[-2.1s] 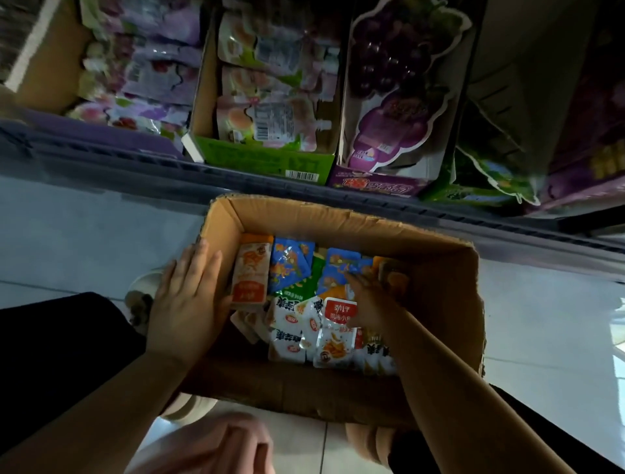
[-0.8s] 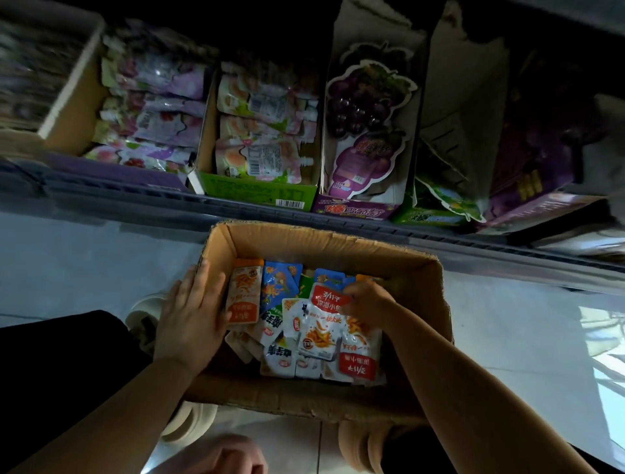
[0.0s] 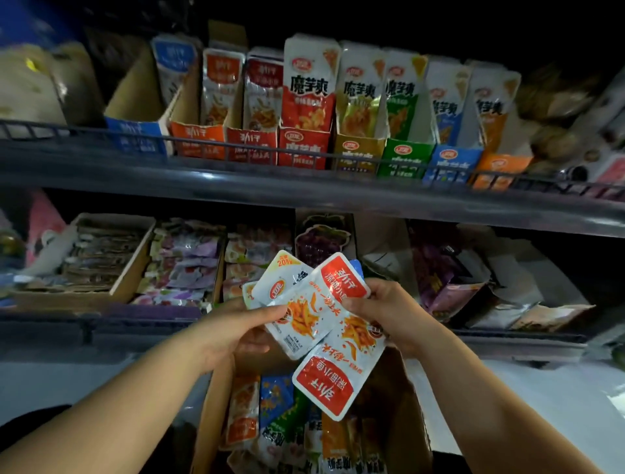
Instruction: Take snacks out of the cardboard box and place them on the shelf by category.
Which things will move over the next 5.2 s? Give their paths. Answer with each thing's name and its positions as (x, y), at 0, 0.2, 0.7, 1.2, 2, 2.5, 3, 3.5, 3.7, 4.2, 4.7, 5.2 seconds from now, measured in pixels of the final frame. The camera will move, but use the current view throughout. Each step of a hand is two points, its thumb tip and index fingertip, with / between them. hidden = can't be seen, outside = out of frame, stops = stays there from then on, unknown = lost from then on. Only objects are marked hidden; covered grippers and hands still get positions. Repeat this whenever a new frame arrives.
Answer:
red and white fish snack packet: (316, 304) (313, 295) (305, 274) (284, 271) (280, 275) (289, 282) (297, 293) (294, 300) (310, 282) (339, 264) (242, 98) (251, 119)
red and white fish snack packet: (342, 362) (339, 356) (326, 340) (374, 358) (323, 262) (334, 277) (335, 270) (328, 264) (350, 248) (354, 197) (261, 9) (251, 57)
orange konjac snack packet: (281, 280) (280, 273) (287, 276) (299, 294) (304, 297) (279, 260) (281, 274) (279, 270) (287, 262) (289, 249) (213, 233) (216, 233)
blue konjac snack packet: (254, 293) (253, 292) (253, 286) (230, 285) (246, 283) (253, 290) (259, 282) (256, 277) (271, 253) (278, 211) (214, 197) (223, 200)
left hand: (286, 312)/(288, 307) (289, 308)/(292, 299) (291, 284)/(288, 277) (265, 282)/(261, 277) (284, 280)/(279, 276) (294, 292)/(292, 280) (289, 287)/(290, 284) (288, 275)/(291, 275) (279, 263)/(277, 259) (268, 222)/(269, 227) (186, 209)/(183, 207) (192, 204)/(192, 210)
right hand: (337, 301)/(335, 299) (335, 289)/(332, 288) (327, 273)/(330, 272) (345, 289)/(343, 293) (329, 282)/(342, 267) (328, 272)/(331, 274) (330, 264)/(334, 266) (324, 259)/(328, 261) (343, 245)/(346, 245) (343, 196)/(346, 189) (254, 45)/(256, 25) (246, 69)/(260, 56)

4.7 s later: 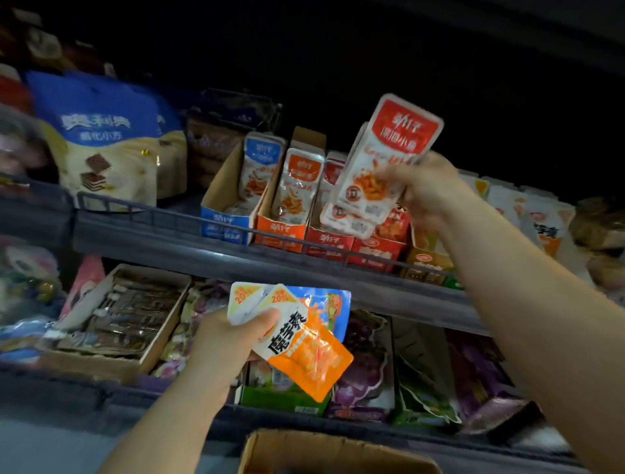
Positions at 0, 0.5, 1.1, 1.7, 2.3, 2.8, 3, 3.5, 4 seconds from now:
red and white fish snack packet: (346, 217) (333, 222) hidden hidden (329, 228) hidden hidden hidden hidden
red and white fish snack packet: (387, 158) (348, 175) (331, 197) (332, 197) (340, 180) (337, 208) (336, 207) (335, 196) (335, 201)
orange konjac snack packet: (301, 344) (289, 330) (293, 335) (294, 327) (293, 324) (291, 323) (289, 320) (286, 313) (281, 312)
blue konjac snack packet: (305, 305) (300, 299) (305, 302) (304, 296) (306, 293) (305, 293) (303, 291) (296, 284) (294, 281)
left hand: (274, 313)/(275, 314) (272, 301)/(268, 305) (274, 309)/(275, 319) (280, 304)/(280, 315) (277, 302)/(274, 316) (277, 303)/(274, 315) (277, 300)/(275, 314) (270, 295)/(269, 300) (267, 292)/(264, 294)
right hand: (366, 177)/(372, 163) (340, 183)/(350, 171) (345, 190)/(343, 173) (314, 166)/(316, 169) (350, 148)/(353, 145) (352, 182)/(354, 178) (352, 180)/(349, 176) (345, 151)/(341, 157) (337, 147)/(338, 134)

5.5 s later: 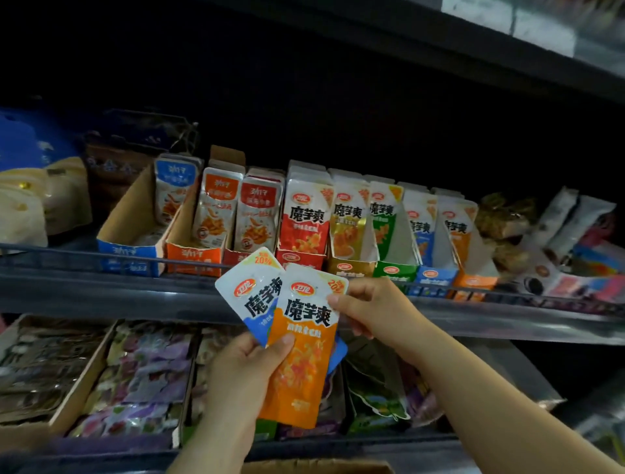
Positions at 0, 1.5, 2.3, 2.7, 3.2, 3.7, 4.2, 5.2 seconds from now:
orange konjac snack packet: (304, 344) (469, 238) (471, 249) stops
blue konjac snack packet: (262, 301) (342, 327) (352, 312) (393, 266) (455, 222) (422, 235) (424, 242) (424, 242)
left hand: (291, 336)/(291, 331) (339, 327)/(350, 327) (346, 312)/(362, 317) (321, 303)/(319, 290) (316, 318)/(291, 281) (317, 323)/(294, 279) (305, 335)/(296, 301) outside
right hand: (327, 295)/(332, 317) (489, 228)/(483, 226) (388, 244)/(384, 235) (416, 240)/(417, 234) (481, 203)/(480, 203) (431, 226)/(443, 208) (446, 231)/(440, 217) outside

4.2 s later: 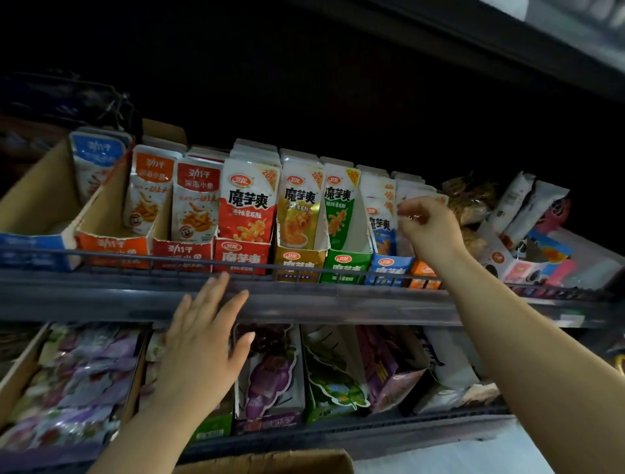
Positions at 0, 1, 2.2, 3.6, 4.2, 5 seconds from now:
bunch of yellow konjac snack packets: hidden outside outside (260, 431) (271, 387) (268, 402)
left hand: (248, 330)/(239, 293) outside outside (246, 465)/(236, 443) (261, 416)/(246, 390) (232, 399)/(230, 393)
right hand: (400, 216)/(396, 202) outside outside (259, 439)/(260, 417) (281, 374)/(289, 384) (295, 375)/(275, 392)

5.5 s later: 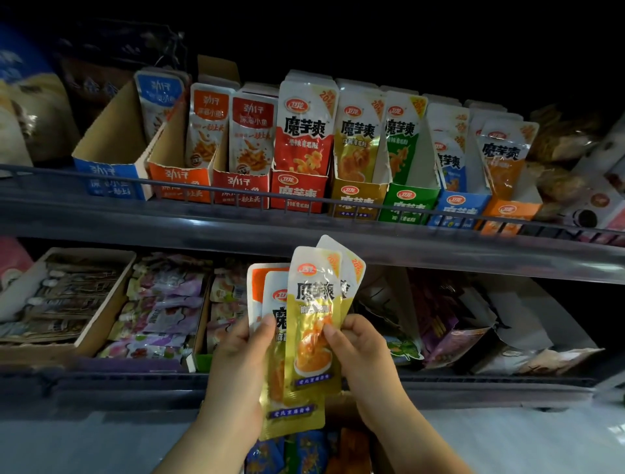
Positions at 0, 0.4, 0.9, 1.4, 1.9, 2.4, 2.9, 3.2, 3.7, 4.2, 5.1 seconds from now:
bunch of yellow konjac snack packets: (310, 332) (309, 335) (376, 255) (425, 52) (378, 107) (370, 138) (363, 143) stops
orange and white fish snack packet: (258, 293) (260, 299) (305, 292) (278, 275) (277, 271) (275, 270) (269, 268) (251, 248) (229, 84) (202, 85) (196, 129)
left hand: (275, 310)/(288, 306) (264, 292)/(285, 297) (305, 278)/(317, 275) (272, 264)/(279, 262) (272, 259)/(277, 259) (272, 257)/(276, 256) (266, 259)/(272, 252) (250, 243)/(253, 234) (191, 205)/(169, 165) (189, 220)/(132, 176) (200, 247)/(160, 190)
right hand: (321, 325)/(320, 328) (306, 329)/(308, 326) (374, 260)/(362, 260) (420, 74)/(414, 75) (370, 129)/(373, 127) (363, 146)/(382, 127) (395, 111)/(417, 86) (257, 207)/(250, 172) (271, 64)/(270, 56) (220, 39)/(219, 36) (214, 109)/(217, 74)

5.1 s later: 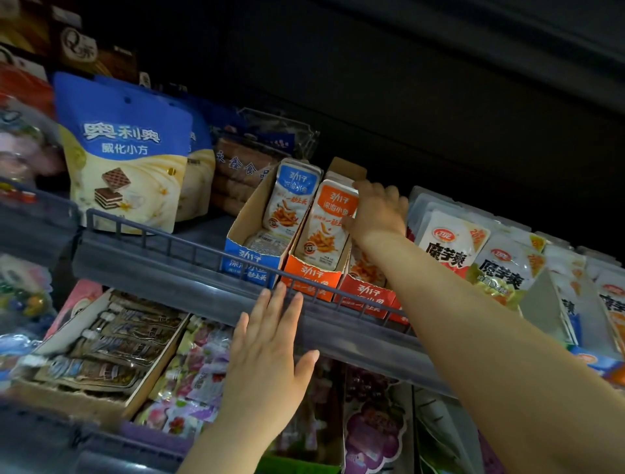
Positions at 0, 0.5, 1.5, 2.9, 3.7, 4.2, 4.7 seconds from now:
left hand: (323, 354)/(294, 284) (335, 364)/(329, 326) outside outside outside outside outside
right hand: (347, 211)/(356, 181) (378, 269)/(366, 255) outside outside outside outside outside

